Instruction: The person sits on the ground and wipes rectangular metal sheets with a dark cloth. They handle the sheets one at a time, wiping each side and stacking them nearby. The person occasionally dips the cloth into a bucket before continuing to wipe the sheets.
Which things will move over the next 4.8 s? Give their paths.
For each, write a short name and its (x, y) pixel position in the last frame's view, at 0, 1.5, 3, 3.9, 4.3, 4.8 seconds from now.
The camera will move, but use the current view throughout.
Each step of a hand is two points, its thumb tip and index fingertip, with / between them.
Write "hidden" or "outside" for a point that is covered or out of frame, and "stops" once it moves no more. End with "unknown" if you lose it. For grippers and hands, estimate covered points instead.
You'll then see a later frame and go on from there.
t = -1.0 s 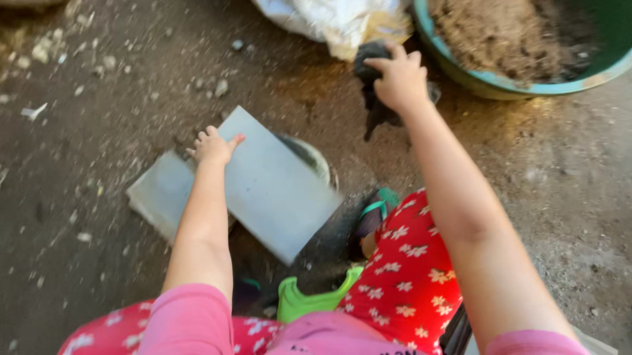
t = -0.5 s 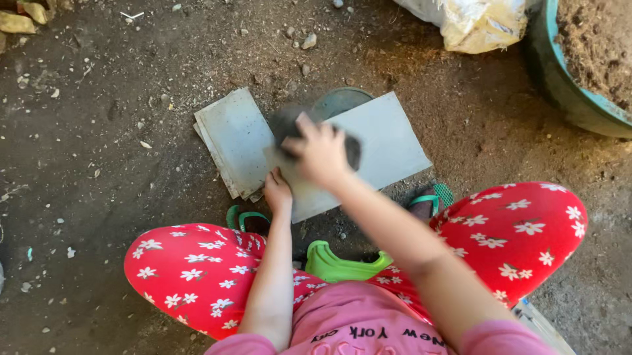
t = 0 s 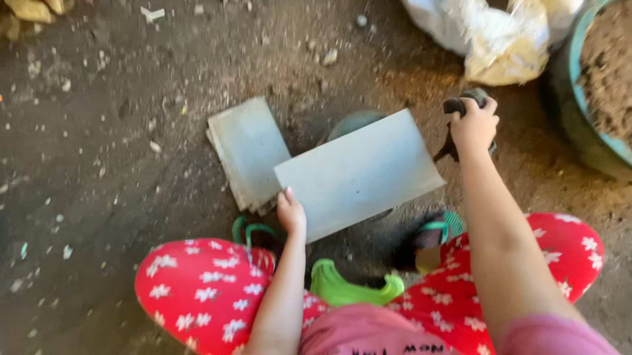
gray rectangular sheet: (357, 176) (343, 131) (352, 160) (359, 158) (370, 160) (377, 167)
dark cloth: (464, 120) (375, 96) (374, 140) (472, 96) (323, 152) (450, 126)
left hand: (288, 185)/(288, 187) (291, 144)/(289, 137) (307, 197)/(308, 191) (304, 184)/(297, 178) (301, 176)/(298, 164) (312, 185)/(306, 179)
right hand: (448, 111)/(453, 96) (382, 115)/(366, 99) (371, 162)/(362, 149) (454, 101)/(449, 84) (298, 173)/(288, 157) (426, 130)/(425, 113)

